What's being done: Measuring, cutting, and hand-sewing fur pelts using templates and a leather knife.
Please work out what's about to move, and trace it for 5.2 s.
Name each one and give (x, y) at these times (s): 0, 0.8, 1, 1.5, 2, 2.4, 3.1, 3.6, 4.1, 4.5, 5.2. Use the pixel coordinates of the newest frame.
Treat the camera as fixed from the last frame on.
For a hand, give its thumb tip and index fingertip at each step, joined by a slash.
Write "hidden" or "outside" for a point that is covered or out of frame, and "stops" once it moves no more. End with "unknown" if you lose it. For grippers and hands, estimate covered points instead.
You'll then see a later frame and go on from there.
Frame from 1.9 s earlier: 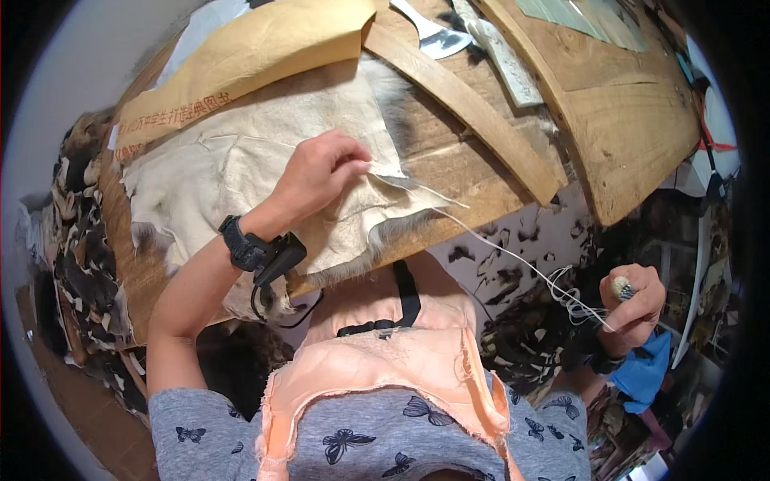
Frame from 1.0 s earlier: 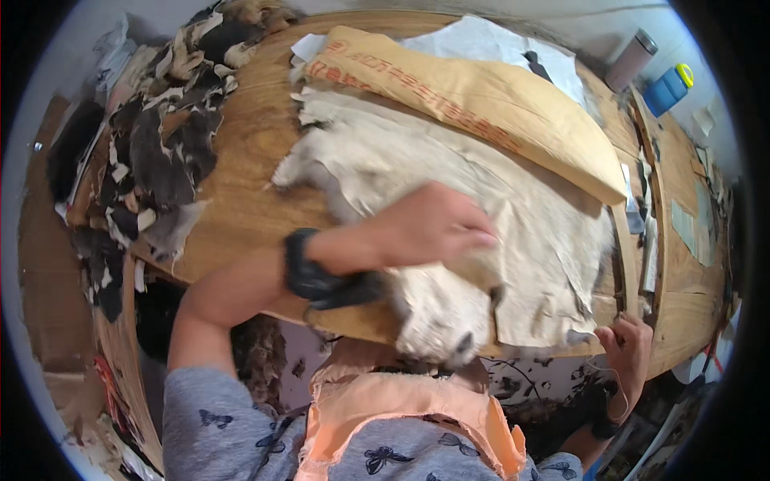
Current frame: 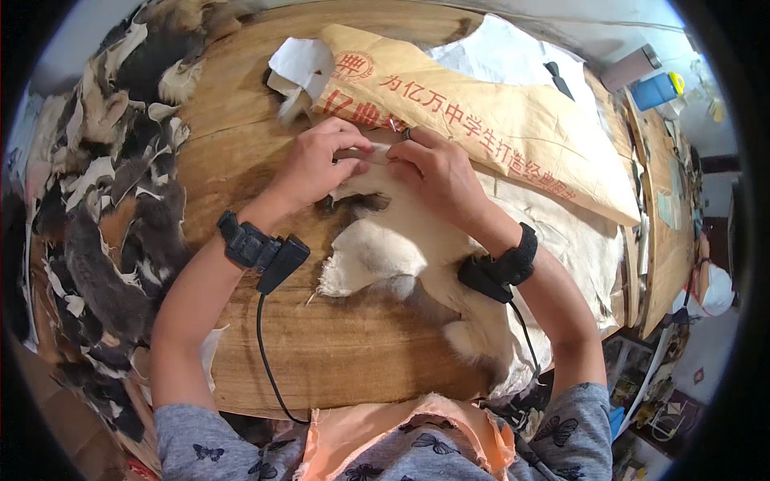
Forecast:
cream fur pelt: (463, 240) (457, 246) (462, 241) (464, 234) (458, 232) (456, 233) (454, 239) (453, 243) (460, 228) (485, 235) (466, 236)
needle with white thread: (387, 147) (376, 166) (378, 147) (387, 158) (381, 162) (380, 163) (371, 161) (362, 156) (410, 142) (539, 137) (407, 160)
right hand: (397, 170)/(400, 162) (391, 176)/(399, 167) (393, 173)/(397, 168) (402, 149)/(400, 144) (395, 150)/(391, 147) (401, 152)/(398, 151) (381, 168)/(381, 136) (380, 175)/(374, 163) (445, 115)/(436, 97) (651, 96)/(649, 91) (430, 158)/(427, 154)

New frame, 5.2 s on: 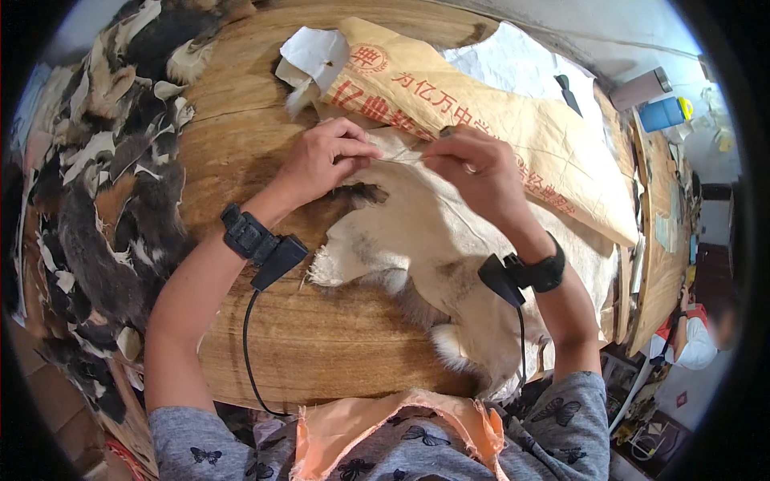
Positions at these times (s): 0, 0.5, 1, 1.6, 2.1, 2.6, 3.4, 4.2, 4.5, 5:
cream fur pelt: (463, 240) (467, 239) (464, 294) (458, 270) (457, 282) (455, 274) (458, 213) (457, 259) (449, 272) (474, 257)
needle with white thread: (411, 160) (513, 183) (405, 223) (393, 195) (398, 207) (373, 181) (405, 251) (386, 197) (387, 186) (486, 236)
left hand: (364, 163)/(375, 152) (360, 162)/(373, 156) (372, 173)/(382, 160) (368, 162)/(373, 153) (364, 152)/(360, 148) (381, 214)/(388, 191) (367, 153)/(356, 152) (392, 228)/(401, 204) (353, 158)/(353, 144) (365, 141)/(365, 138)
right hand: (435, 160)/(432, 156) (551, 193)/(545, 182) (424, 235)/(425, 230) (410, 208)/(410, 210) (418, 235)/(410, 228) (396, 211)/(397, 209) (441, 288)/(436, 288) (412, 183)/(405, 181) (416, 207)/(416, 210) (503, 268)/(500, 263)

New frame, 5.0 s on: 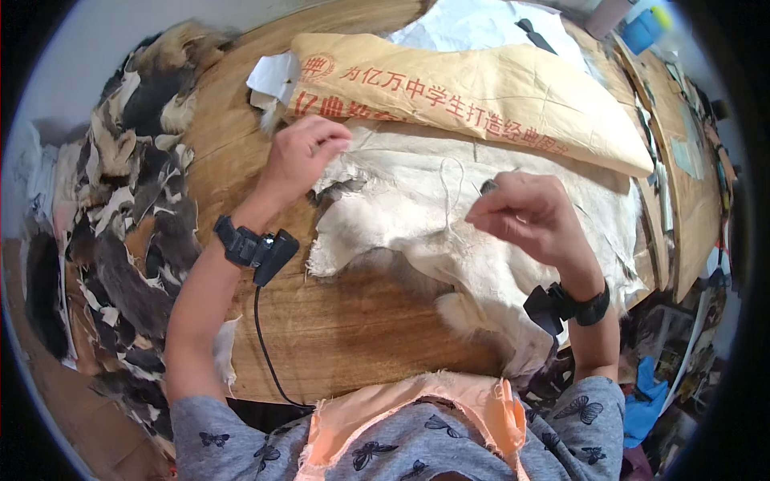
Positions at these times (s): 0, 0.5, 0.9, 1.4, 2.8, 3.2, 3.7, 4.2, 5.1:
cream fur pelt: (445, 216) (490, 246) (466, 303) stops
white and tan paper template: (463, 87) (463, 87) (463, 87) (463, 87) (511, 87) (588, 132) (536, 194) (478, 167) (420, 151)
flat wooden ruler: (651, 216) (651, 216) (651, 216) (651, 216) (644, 172) (644, 205) (625, 145) (514, 141) (511, 197)
shiny steel leather knife: hidden (651, 169) (651, 169) (651, 169) (648, 132) (642, 183) (651, 188) (582, 172) (550, 155)
needle with white thread: (452, 192) (505, 230) (650, 322) (647, 256) hidden hidden hidden hidden hidden
left hand: (334, 138)/(334, 135) (357, 149)/(353, 160) (336, 135)/(329, 150) (412, 163)/(401, 184) (493, 73)/(474, 34) (546, 96)/(549, 83) (494, 287)/(505, 283) (502, 289)/(510, 277) (345, 221)/(323, 176)
right hand: (481, 221)/(475, 216) (527, 236)/(523, 230) (666, 325)/(670, 322) (661, 232)/(657, 229) (641, 146)/(645, 137) (626, 177)/(628, 160) (643, 197)/(646, 169) (578, 182)/(569, 146) (536, 134)/(523, 127)

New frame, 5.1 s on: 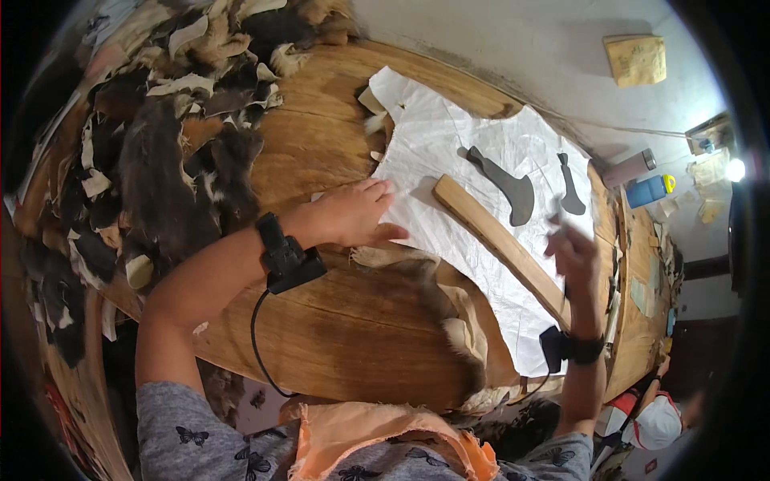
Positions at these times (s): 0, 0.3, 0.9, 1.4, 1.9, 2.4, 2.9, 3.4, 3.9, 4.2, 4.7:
white and tan paper template: (481, 210) (487, 213) (477, 211) (477, 211) (477, 211) (511, 267) (517, 236) (520, 245) (512, 237) (497, 237) (480, 245)
shiny steel leather knife: (563, 247) (455, 156) (424, 160) (417, 156) (504, 163) (540, 285) (537, 292) (544, 304) stops
small gray fur scrap: hidden (378, 156) (382, 156) (382, 121) (315, 334) stops
left hand: (396, 233)/(387, 191) (370, 208)/(379, 199) (375, 155)/(373, 155) (364, 138)/(374, 141) (352, 248)/(350, 228) (358, 224)/(339, 201) (347, 206)/(316, 201) (352, 126)/(341, 116) (351, 137)/(348, 119) (374, 137)/(363, 117) (375, 137)/(359, 110)
right hand: (558, 232)/(550, 225) (447, 147)/(429, 142) (409, 153)/(397, 155) (405, 152)/(394, 153) (477, 165)/(468, 164) (531, 292)/(534, 266) (530, 296)/(531, 278) (593, 250)/(593, 253) (572, 211)/(576, 214) (578, 215)/(579, 219) (588, 210)/(594, 210)

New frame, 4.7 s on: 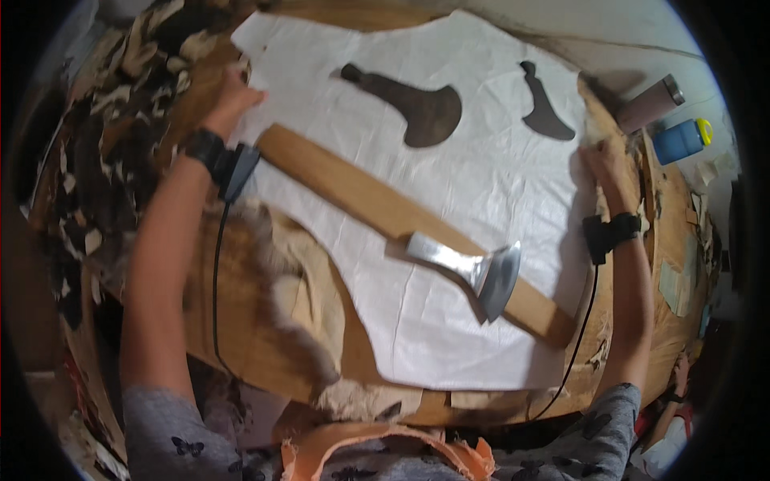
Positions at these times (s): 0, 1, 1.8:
white and tan paper template: (415, 192) (489, 232) (482, 230)
shiny steel leather knife: (476, 271) (482, 252) (546, 273)
left hand: (271, 89)/(256, 69) (398, 271)/(427, 256) (375, 322)/(422, 299)
right hand: (591, 151)/(601, 152) (460, 237)/(454, 207) (521, 280)/(524, 246)

